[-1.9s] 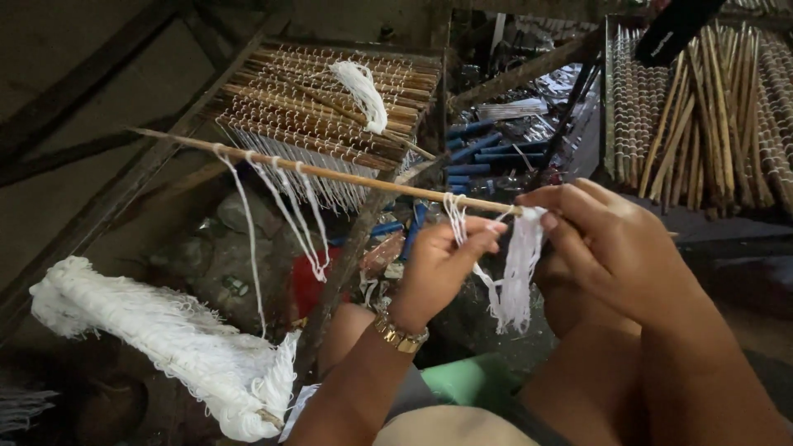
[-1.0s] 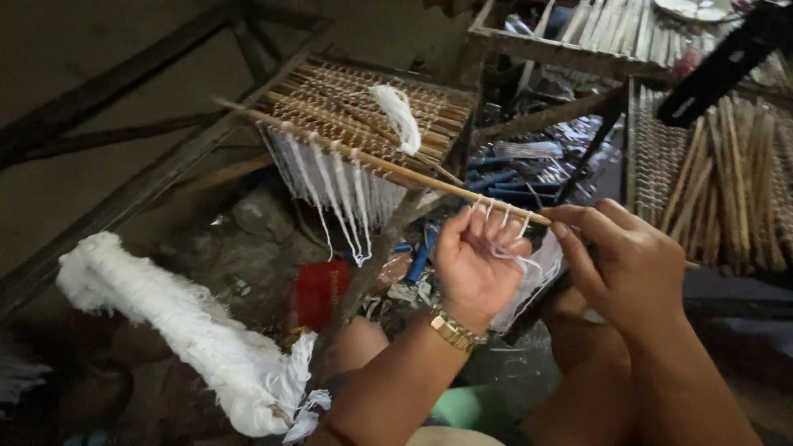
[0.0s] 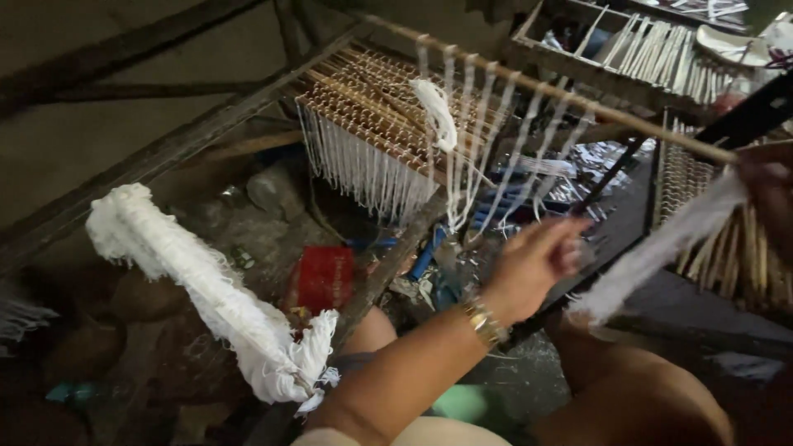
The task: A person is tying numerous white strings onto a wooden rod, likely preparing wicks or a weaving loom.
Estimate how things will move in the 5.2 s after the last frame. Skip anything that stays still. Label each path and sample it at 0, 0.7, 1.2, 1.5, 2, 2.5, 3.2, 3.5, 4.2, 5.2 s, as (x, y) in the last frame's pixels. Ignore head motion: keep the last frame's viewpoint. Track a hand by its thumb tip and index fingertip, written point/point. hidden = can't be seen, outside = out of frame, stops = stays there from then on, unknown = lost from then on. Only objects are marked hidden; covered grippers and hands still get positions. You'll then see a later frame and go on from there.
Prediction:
wooden rod with hanging strings: (564, 95) (430, 135) (449, 122) (435, 140) (426, 132) (422, 135) (421, 128) (427, 126) (423, 139) (436, 122)
small bundle of white strings: (657, 248) (582, 261) (578, 265) (583, 252) (572, 266) (572, 269) (570, 263) (567, 265) stops
left hand: (566, 227)/(584, 226) (603, 216)/(608, 212) (606, 231)/(602, 224) (570, 220)/(559, 221) (575, 223)/(576, 228) (580, 235)/(585, 228) (520, 198)/(532, 200) (573, 235)/(571, 228) (537, 210)/(546, 211) (499, 177)/(511, 188)
right hand: (757, 160)/(741, 160) (637, 199)/(630, 205) (628, 204)/(616, 206) (631, 213)/(608, 204) (599, 213)/(607, 214) (598, 214)/(600, 211) (593, 214)/(598, 213) (620, 201)/(599, 207) (583, 221)/(590, 211) (605, 213)/(600, 214)

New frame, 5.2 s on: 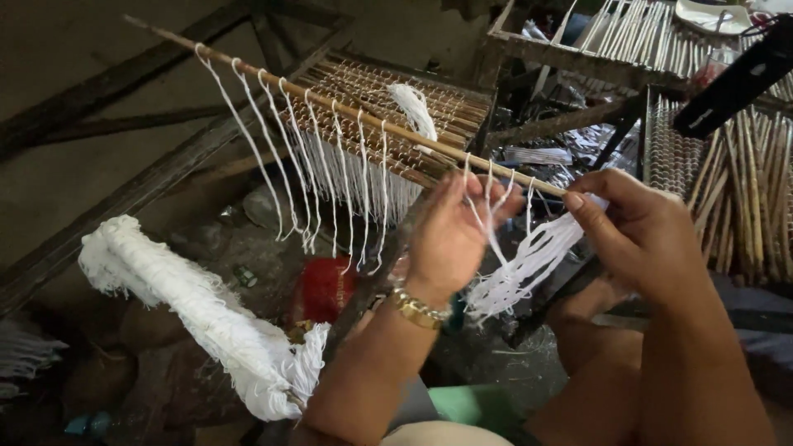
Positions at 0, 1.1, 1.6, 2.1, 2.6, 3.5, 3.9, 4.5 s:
wooden rod with hanging strings: (396, 129) (456, 129) (412, 153) (407, 156) (403, 152) (255, 176) (284, 173) (332, 153)
small bundle of white strings: (535, 258) (575, 237) (543, 261) (550, 254) (546, 261) outside (620, 369) (639, 387)
left hand: (461, 178)/(472, 188) (495, 263)/(508, 280) (529, 211)/(536, 215) (552, 232)/(550, 225) (518, 214)/(532, 222) (347, 183)/(359, 174) (418, 206)/(433, 205) (546, 237)/(557, 230)
right hand: (572, 202)/(568, 204) (615, 172)/(610, 174) (589, 209)/(580, 203) (575, 209)/(570, 203) (583, 207)/(569, 203) outside (630, 387)/(606, 372) (587, 252)/(580, 238)

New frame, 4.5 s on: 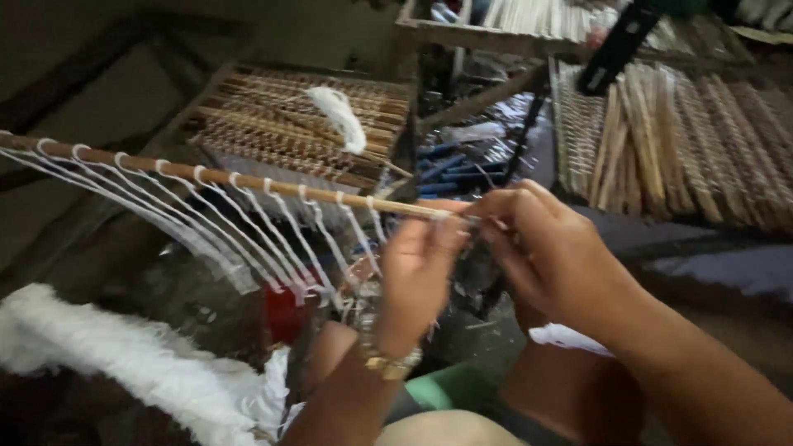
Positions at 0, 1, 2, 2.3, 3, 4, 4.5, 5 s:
wooden rod with hanging strings: (229, 178) (230, 156) (244, 104) (262, 163) (268, 159) (285, 163) stops
light wooden rod: hidden hidden hidden hidden hidden hidden (672, 116) (676, 177)
left hand: (456, 222)/(466, 212) (390, 232)/(415, 256) (420, 330)/(423, 336) (423, 329)/(426, 335) (424, 333)/(428, 337) (400, 340)/(405, 344) (492, 332)/(498, 334) (516, 342)/(517, 310)
right hand: (488, 230)/(480, 218) (484, 206)/(447, 186) (370, 131)/(351, 101) (350, 186)/(347, 176) (358, 189)/(347, 179) (642, 119)/(630, 118) (656, 185)/(678, 158) (738, 241)/(753, 239)

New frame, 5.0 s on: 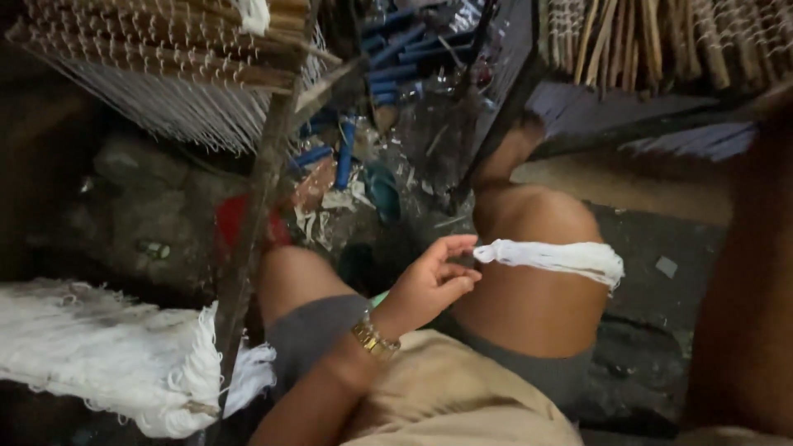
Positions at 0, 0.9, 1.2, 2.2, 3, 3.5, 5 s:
small bundle of white strings: (551, 256) (546, 261) (552, 260) (468, 288) (385, 230) (271, 250) (311, 264)
light wooden rod: (675, 51) (657, 340) (645, 349) (665, 226) (585, 150) (469, 144) (495, 184)
left hand: (470, 275)/(472, 238) (479, 260)/(477, 232) (482, 260)/(480, 231) (453, 254)/(451, 238) (386, 184)/(375, 163) (231, 171)/(219, 150) (284, 191)/(271, 181)
right hand: (730, 132)/(749, 129) (552, 296)/(566, 302) (545, 306)/(547, 308) (549, 243)/(549, 227) (452, 159)/(465, 143) (377, 212)/(372, 168) (410, 181)/(378, 157)

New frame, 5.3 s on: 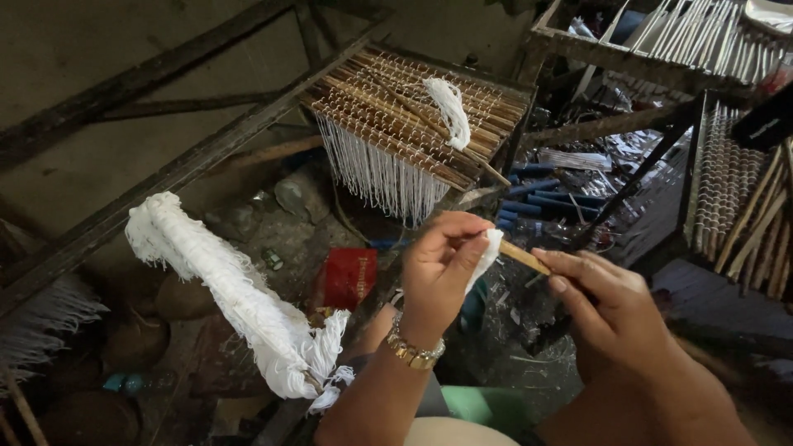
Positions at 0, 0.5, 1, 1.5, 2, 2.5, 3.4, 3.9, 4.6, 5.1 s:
small bundle of white strings: (483, 260) (514, 279) (525, 286) (545, 287) (535, 302) (544, 284) (535, 297) (539, 303) (540, 280) (541, 298)
light wooden rod: (644, 325) (615, 293) (569, 257) (568, 253) (603, 275) (537, 260) (519, 257) (511, 248) (519, 248) (526, 248)
left hand: (487, 243)/(488, 231) (517, 255)/(517, 241) (389, 209)/(401, 202) (512, 264)/(520, 262) (498, 247)/(515, 234) (540, 275)/(539, 270) (520, 268)/(525, 268) (522, 267)/(529, 261) (525, 265)/(522, 259) (534, 274)/(532, 267)
right hand: (557, 283)/(538, 254) (541, 273)/(537, 253) (562, 265)/(570, 263) (603, 261)/(585, 242) (542, 273)/(537, 255) (574, 261)/(560, 257) (549, 270)/(561, 270) (544, 271)/(560, 268) (563, 259)/(554, 255) (572, 264)/(564, 262)

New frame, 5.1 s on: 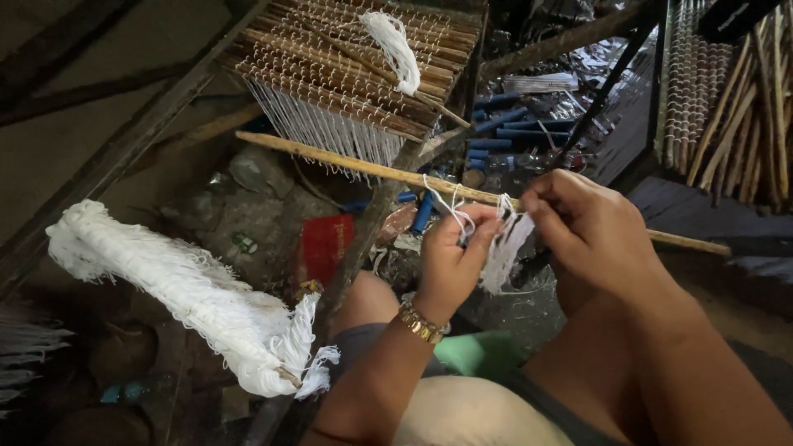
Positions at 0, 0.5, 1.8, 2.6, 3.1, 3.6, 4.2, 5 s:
small bundle of white strings: (506, 248) (513, 244) (502, 252) (563, 237) hidden hidden (534, 205) (522, 201)
light wooden rod: (483, 197) (500, 195) (484, 188) (539, 168) hidden hidden (475, 123) (454, 119)
left hand: (496, 223)/(493, 217) (466, 215)/(451, 184) (434, 188)/(437, 212) (384, 166)/(401, 164) (392, 196)/(412, 220) (562, 112)/(571, 94) (536, 165)/(535, 158) (529, 171)/(520, 164)
right hand: (533, 208)/(525, 206) (529, 199)/(535, 201) (523, 198)/(519, 199) (596, 181)/(600, 178) unknown

